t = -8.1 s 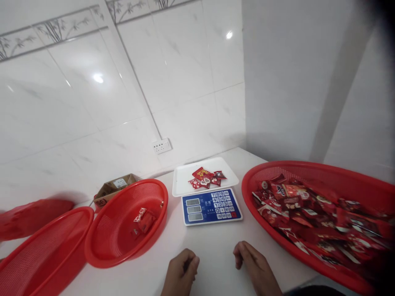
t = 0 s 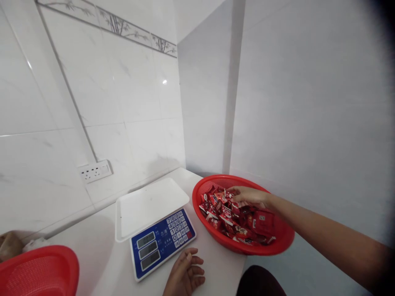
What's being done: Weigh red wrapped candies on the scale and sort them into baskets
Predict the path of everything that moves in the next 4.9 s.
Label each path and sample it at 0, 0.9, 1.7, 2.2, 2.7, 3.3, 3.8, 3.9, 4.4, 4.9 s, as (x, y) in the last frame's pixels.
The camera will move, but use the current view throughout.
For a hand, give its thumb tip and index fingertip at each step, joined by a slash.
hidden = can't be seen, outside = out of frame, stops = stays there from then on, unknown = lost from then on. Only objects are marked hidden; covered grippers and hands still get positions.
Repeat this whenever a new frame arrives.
red candy with white label: hidden hidden hidden hidden hidden hidden (210, 218) (198, 239) (173, 217) (157, 213)
left hand: (191, 251)/(195, 251) (196, 257)/(198, 255) (196, 263)/(198, 258) (197, 259)/(200, 254) (197, 259)/(200, 255) (197, 260)/(200, 256) (190, 252)/(194, 233) (190, 246)/(189, 228) (169, 266)/(167, 266) (174, 268)/(174, 269)
right hand: (229, 200)/(226, 194) (250, 216)/(249, 212) (183, 195)/(184, 191) (246, 221)/(245, 218) (258, 247)/(237, 226) (241, 220)/(232, 214) (214, 234)/(203, 222) (206, 260)/(191, 245) (166, 222)/(161, 202) (169, 273)/(164, 278)

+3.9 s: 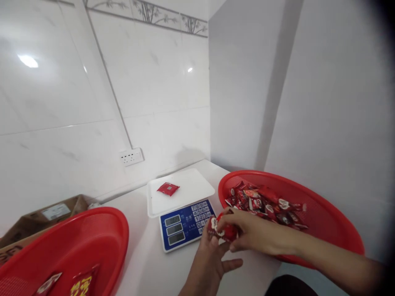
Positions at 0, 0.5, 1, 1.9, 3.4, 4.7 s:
red candy with white label: (222, 229) (197, 205) (182, 198) stops
small orange-red candy: hidden (187, 247) (187, 254) (171, 199) stops
dark red candy with white logo: hidden hidden hidden (198, 240) (192, 186) (192, 186)
left hand: (216, 234)/(215, 217) (194, 247)/(191, 247) (199, 250)/(198, 251) (191, 247)/(194, 254) (196, 249)/(197, 246) (196, 251)/(197, 250)
right hand: (233, 251)/(217, 234) (192, 208)/(187, 189) (194, 252)/(189, 256) (190, 231)/(195, 233) unknown

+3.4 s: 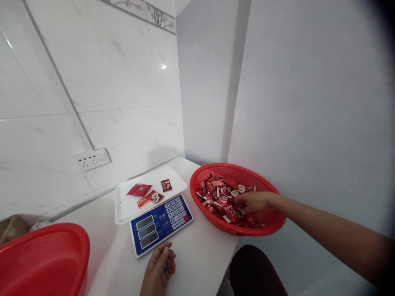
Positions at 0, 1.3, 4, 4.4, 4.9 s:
small red wrapped candy: hidden hidden hidden (235, 191) (227, 194)
left hand: (168, 247)/(170, 243) (167, 249)/(170, 248) (183, 256)/(185, 253) stops

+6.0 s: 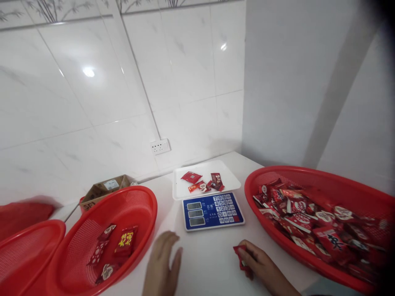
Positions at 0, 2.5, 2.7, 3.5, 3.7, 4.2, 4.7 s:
square red candy packet: (191, 177) (191, 177) (191, 177) (191, 177) (191, 177) (194, 177) (165, 187)
small orange-red candy: (194, 187) (194, 187) (194, 187) (194, 187) (194, 187) (184, 187) (174, 187)
red plastic basket: (26, 259) hidden hidden (127, 254) stops
right hand: (236, 246)/(240, 259) (235, 254)/(236, 264) (235, 255)/(235, 264) (232, 252)/(233, 262) (234, 252)/(235, 261) (239, 248)/(238, 258) (239, 250)/(239, 260)

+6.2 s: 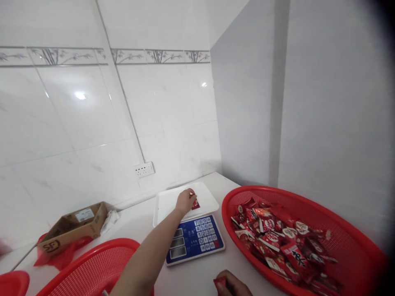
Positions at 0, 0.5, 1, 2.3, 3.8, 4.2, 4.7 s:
dark red candy with white logo: (193, 196) (134, 242) (125, 247) stops
small dark red candy: (195, 205) (131, 256) (132, 267) stops
small red wrapped candy: hidden hidden hidden (215, 294) (203, 279) stops
left hand: (196, 194)/(195, 194) (142, 238)/(143, 237) unknown

